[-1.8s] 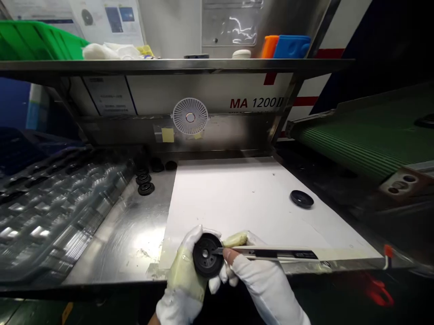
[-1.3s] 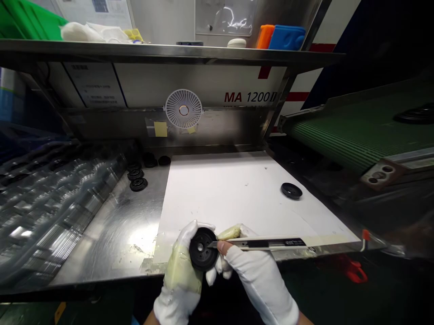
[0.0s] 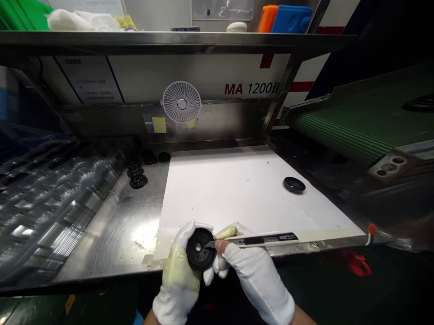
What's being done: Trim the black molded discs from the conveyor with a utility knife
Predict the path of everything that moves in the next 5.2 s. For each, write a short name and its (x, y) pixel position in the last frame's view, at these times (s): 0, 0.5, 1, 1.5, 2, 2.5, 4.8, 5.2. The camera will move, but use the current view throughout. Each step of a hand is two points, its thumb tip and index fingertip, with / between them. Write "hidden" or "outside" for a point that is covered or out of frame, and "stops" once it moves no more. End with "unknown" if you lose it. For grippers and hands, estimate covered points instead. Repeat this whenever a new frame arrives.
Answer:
utility knife: (256, 240) (256, 240) (253, 239) (256, 240) (259, 242) (257, 248) (318, 161) (262, 178)
black molded disc: (201, 249) (200, 249) (200, 251) (200, 246) (203, 245) (205, 246) hidden (120, 189)
black molded disc: (294, 185) (294, 185) (294, 185) (294, 185) (294, 185) (294, 185) (294, 185) (252, 196)
left hand: (206, 247)/(204, 224) (207, 230)/(212, 230) (202, 242)/(201, 227) (197, 227)/(210, 227) (205, 242)/(203, 232) (206, 241)/(201, 238) unknown
right hand: (217, 237)/(222, 269) (215, 238)/(220, 264) (213, 240)/(218, 258) (220, 232)/(220, 253) (231, 236)/(232, 245) (227, 239)/(234, 258) (316, 176)/(313, 164) (259, 190)/(256, 189)

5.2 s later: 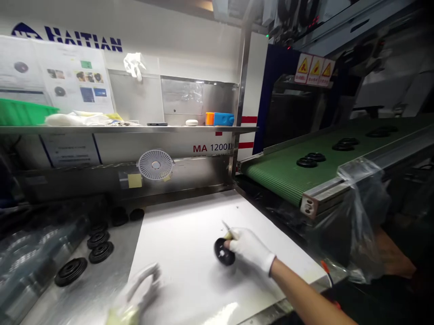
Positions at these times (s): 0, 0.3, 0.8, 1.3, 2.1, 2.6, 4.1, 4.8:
utility knife: (228, 229) (184, 269) (177, 292) hidden hidden hidden hidden hidden
black molded disc: (224, 251) (177, 297) (161, 307) (166, 302) (165, 296) (165, 291) (164, 296) (165, 302)
left hand: (148, 275)/(149, 264) (170, 271)/(180, 263) (160, 276)/(161, 271) (164, 275)/(163, 269) (160, 279)/(163, 259) (160, 268)/(160, 257) (160, 273)/(159, 260) (162, 279)/(166, 260)
right hand: (228, 244)/(225, 243) (182, 280)/(181, 278) (184, 296)/(186, 308) (185, 312)/outside (182, 308)/(178, 314) (179, 311)/(176, 324) (179, 316)/outside (186, 311)/(182, 315)

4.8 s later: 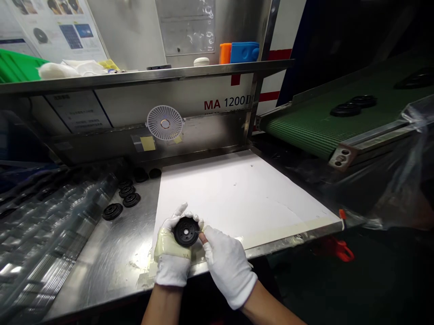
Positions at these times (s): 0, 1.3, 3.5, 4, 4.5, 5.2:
utility knife: hidden hidden hidden (243, 268) (248, 257) (245, 255)
black molded disc: (186, 232) (184, 231) (191, 236) (193, 243) (191, 247) (190, 251)
left hand: (182, 216)/(184, 204) (180, 215)/(179, 210) (183, 214)/(184, 212) (184, 223)/(190, 214) (182, 224)/(186, 217) (181, 231)/(189, 223)
right hand: (204, 238)/(201, 240) (199, 243)/(200, 258) unknown

